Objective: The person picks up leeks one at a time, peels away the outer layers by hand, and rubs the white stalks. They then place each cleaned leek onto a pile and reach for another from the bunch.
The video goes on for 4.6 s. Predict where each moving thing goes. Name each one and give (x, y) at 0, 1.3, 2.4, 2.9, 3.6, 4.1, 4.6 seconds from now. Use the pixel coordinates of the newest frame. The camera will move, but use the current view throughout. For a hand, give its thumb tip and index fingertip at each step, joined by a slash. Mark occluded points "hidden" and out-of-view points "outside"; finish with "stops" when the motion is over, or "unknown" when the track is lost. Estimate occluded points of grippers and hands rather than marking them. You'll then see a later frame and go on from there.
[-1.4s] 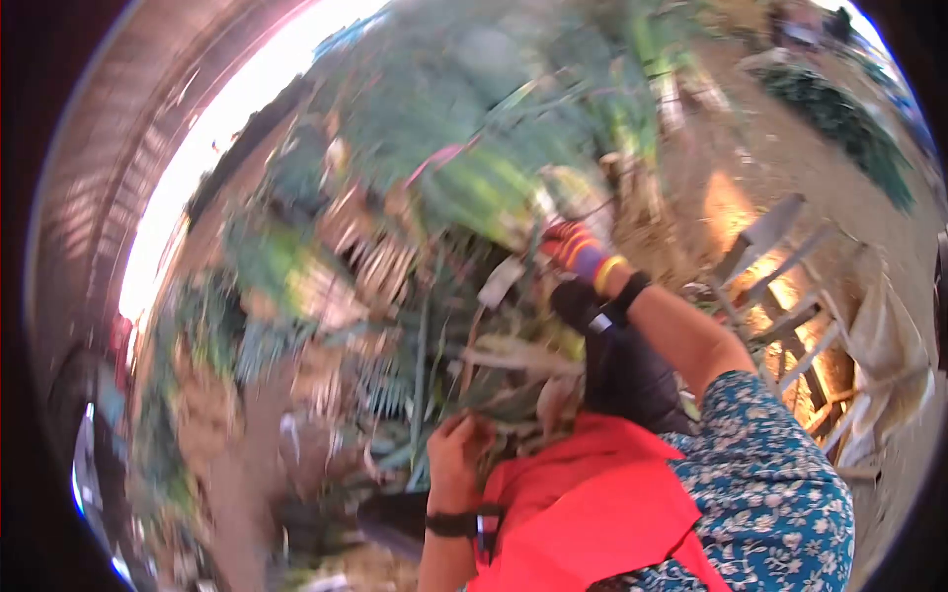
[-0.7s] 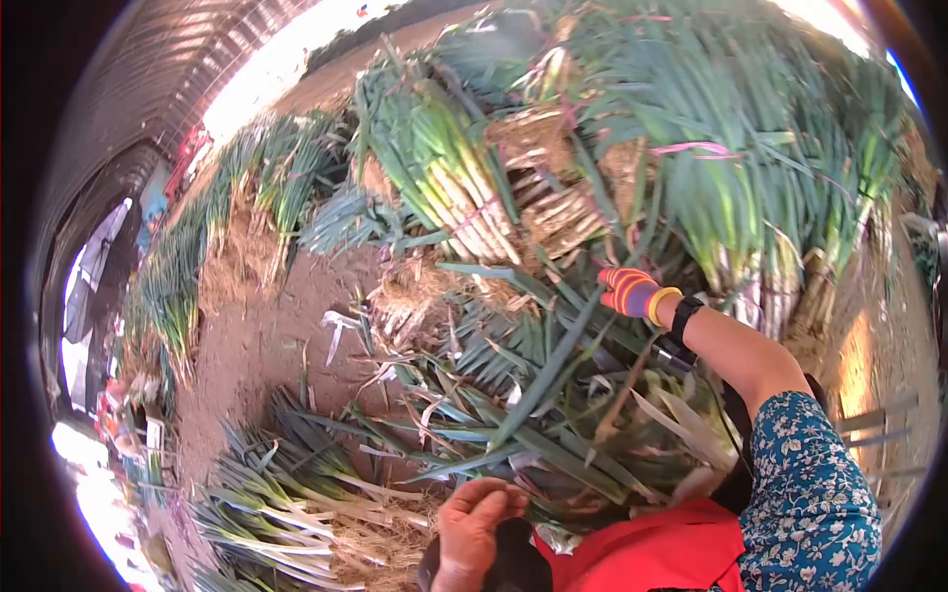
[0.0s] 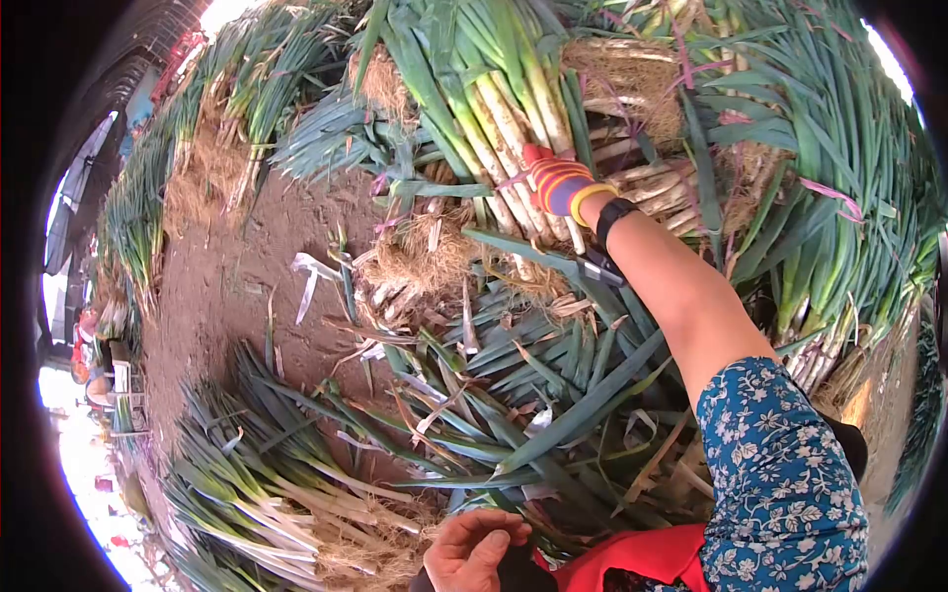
bundle of unpeeled leeks: (492, 101) (580, 278) stops
long knife with reddish handle: (847, 545) (847, 545) (847, 545) (865, 494) hidden hidden hidden
left hand: (504, 534)/(504, 516) (658, 567)/(651, 563) (677, 557)/(667, 551) (689, 555)/(679, 550) (670, 584)/(665, 576) outside/(651, 584) outside/(659, 590)
right hand: (525, 184)/(524, 150) (865, 493)/(877, 470) (779, 497)/(783, 493) (778, 488)/(782, 476) unknown

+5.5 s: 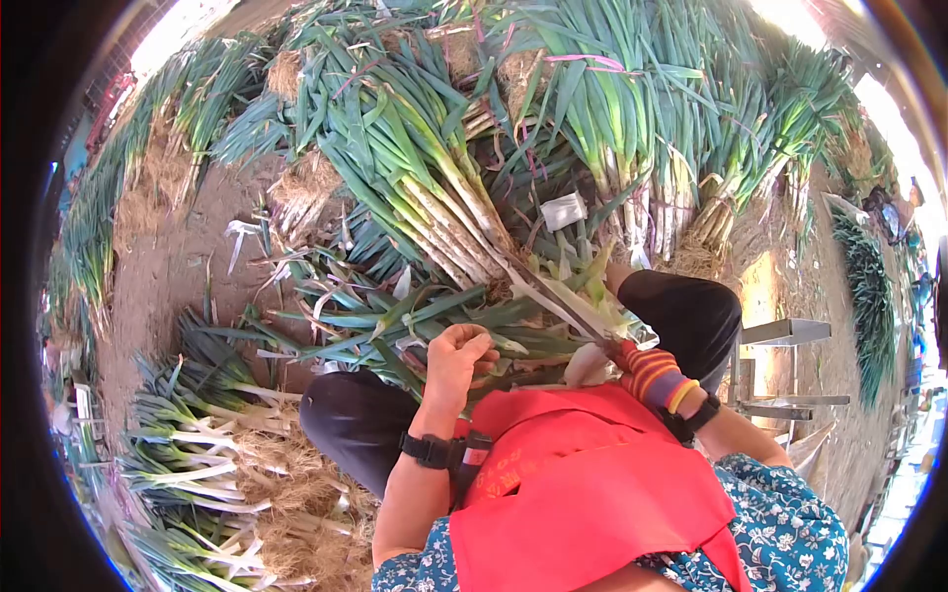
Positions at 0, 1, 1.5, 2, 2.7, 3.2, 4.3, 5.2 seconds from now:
long knife with reddish handle: (551, 295) (372, 82) (642, 82) (791, 357) hidden hidden (766, 386) (766, 386)
slender leek with curved stalk: hidden hidden hidden hidden hidden (448, 244) (368, 268) (318, 300)
left hand: (483, 336)/(485, 335) (355, 292)/(356, 287) (414, 300)/(413, 299) (464, 323)/(458, 323) (447, 233)/(449, 233) (354, 251)/(357, 249) (386, 261)/(387, 259) (325, 291)/(324, 288)
right hand: (621, 376)/(623, 345) (420, 135)/(425, 137) (647, 194)/(645, 187) (760, 353)/(763, 360) (742, 254)/(744, 242) (493, 270)/(503, 254) (411, 308)/(410, 276) (570, 325)/(568, 301)

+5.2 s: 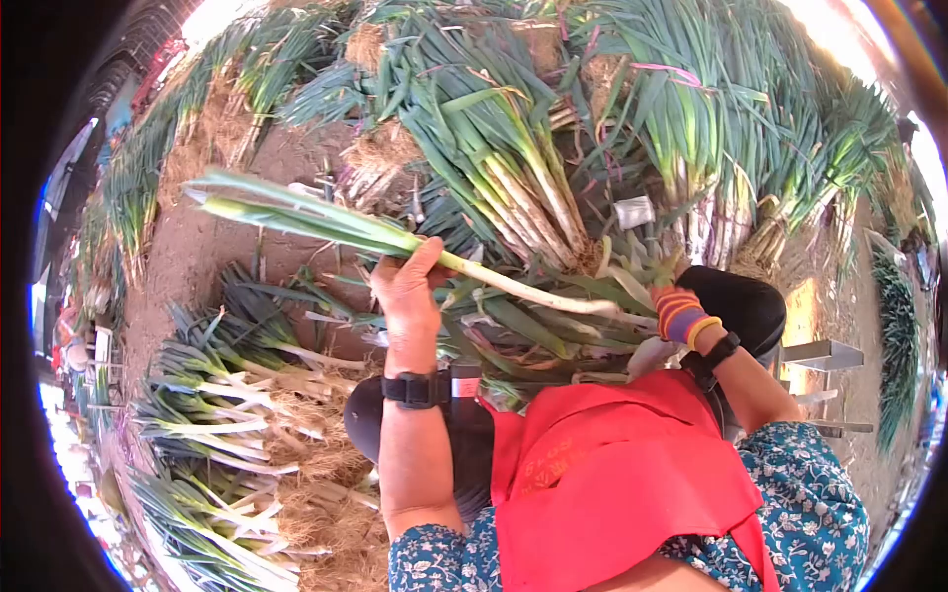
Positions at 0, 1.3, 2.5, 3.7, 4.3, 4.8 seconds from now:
slender leek with curved stalk: (422, 250) (491, 251) (483, 258) (496, 263) (576, 323) (494, 324)
left hand: (433, 241)/(430, 239) (491, 251)/(476, 229) (480, 251)/(471, 235) (563, 272)/(555, 254) (569, 318)/(569, 304) (442, 323)/(457, 314)
right hand: (645, 315)/(644, 292) (527, 264)/(532, 239) (541, 268)/(546, 263) (556, 326)/(546, 301) (612, 335)/(613, 288) (665, 302)/(675, 289)

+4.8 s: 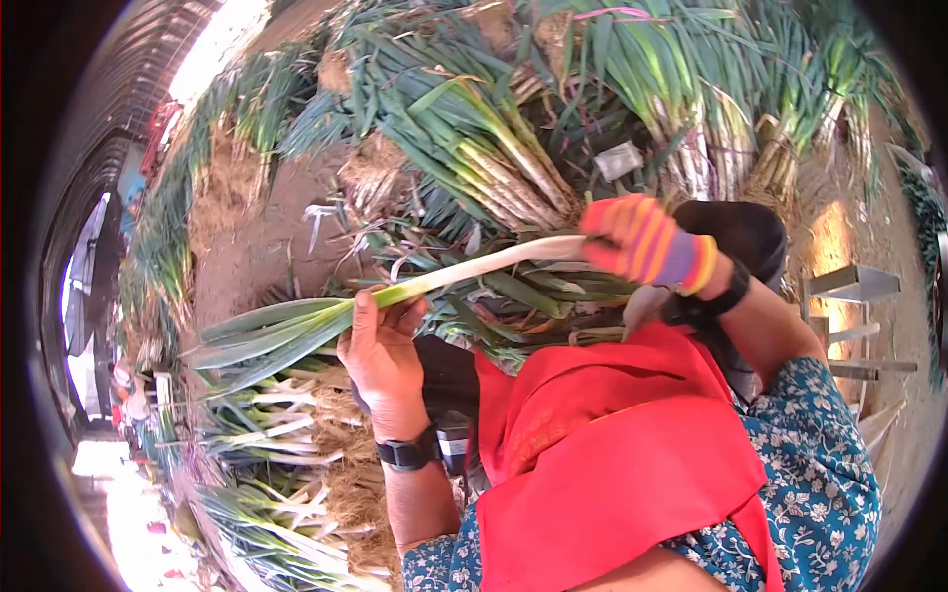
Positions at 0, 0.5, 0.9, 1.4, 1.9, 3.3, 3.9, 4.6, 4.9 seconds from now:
slender leek with curved stalk: (400, 292) (393, 293) (443, 296) (463, 313) (448, 322) (429, 325) (405, 346) (378, 367) (328, 391)
left hand: (360, 297)/(378, 289) (354, 312)/(361, 291) (417, 303)/(433, 285) (437, 316)/(445, 300) (467, 308)/(463, 300) (450, 310)/(462, 311) (416, 338)/(431, 326) (374, 367)/(378, 353) (309, 396)/(317, 383)
right hand: (591, 243)/(598, 227) (613, 204)/(609, 164) (539, 256)/(539, 235) (532, 297)/(538, 289) (501, 271)/(505, 257) (509, 327)/(507, 313) (541, 294)/(537, 276) (509, 320)/(503, 305) (598, 242)/(599, 234)

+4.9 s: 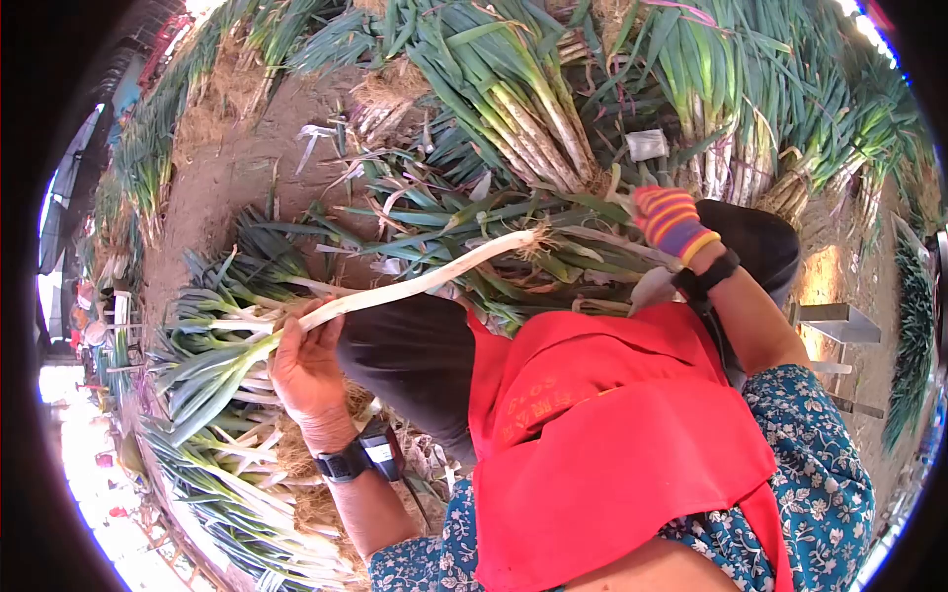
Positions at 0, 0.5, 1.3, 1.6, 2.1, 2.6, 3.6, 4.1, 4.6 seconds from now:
slender leek with curved stalk: (314, 318) (176, 325) hidden hidden hidden hidden hidden hidden hidden
thick leek with broad leaves: hidden hidden (519, 102) (517, 123) (465, 78) (444, 103) (504, 122) (503, 123) (519, 123)
left hand: (290, 323)/(302, 307) (165, 330)/(171, 326) (519, 124)/(522, 125) (497, 140)/(501, 141) (482, 79)/(491, 83) (462, 122)/(464, 112) (540, 193)/(539, 174) (529, 174)/(529, 159) (551, 199)/(548, 183)
right hand: (634, 213)/(636, 205) (579, 175)/(580, 162) (570, 172)/(568, 160) (534, 193)/(556, 175) (555, 214)/(557, 194) (497, 155)/(504, 100) (504, 98)/(493, 89) (554, 189)/(533, 168) outside

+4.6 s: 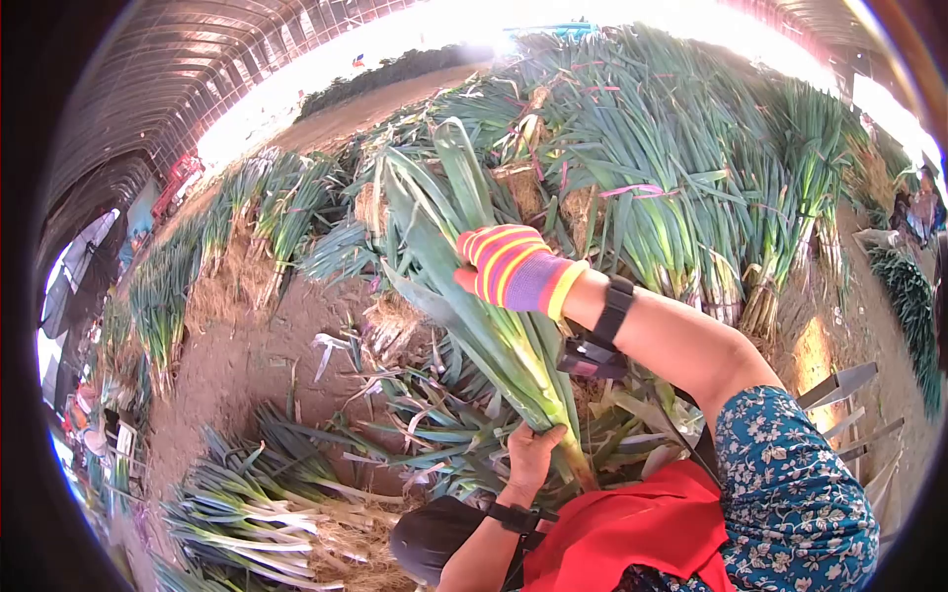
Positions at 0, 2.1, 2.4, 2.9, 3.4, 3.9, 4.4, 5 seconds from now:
thick leek with broad leaves: (533, 385) (524, 373) (478, 381) (473, 386) (436, 386) (490, 343) (560, 244) (604, 320)
left hand: (563, 427)/(558, 415) (529, 406)/(529, 396) (499, 400)/(495, 389) (485, 398)/(477, 379) (463, 400)/(457, 385) (538, 366)/(516, 346) (643, 421)/(620, 398) (639, 375)/(637, 356)
right hand: (464, 277)/(476, 257) (527, 452)/(515, 435) (598, 419)/(598, 405) (509, 422)/(514, 395) (647, 428)/(649, 403) (603, 448)/(600, 426) (652, 398)/(647, 380) (659, 383)/(650, 352)

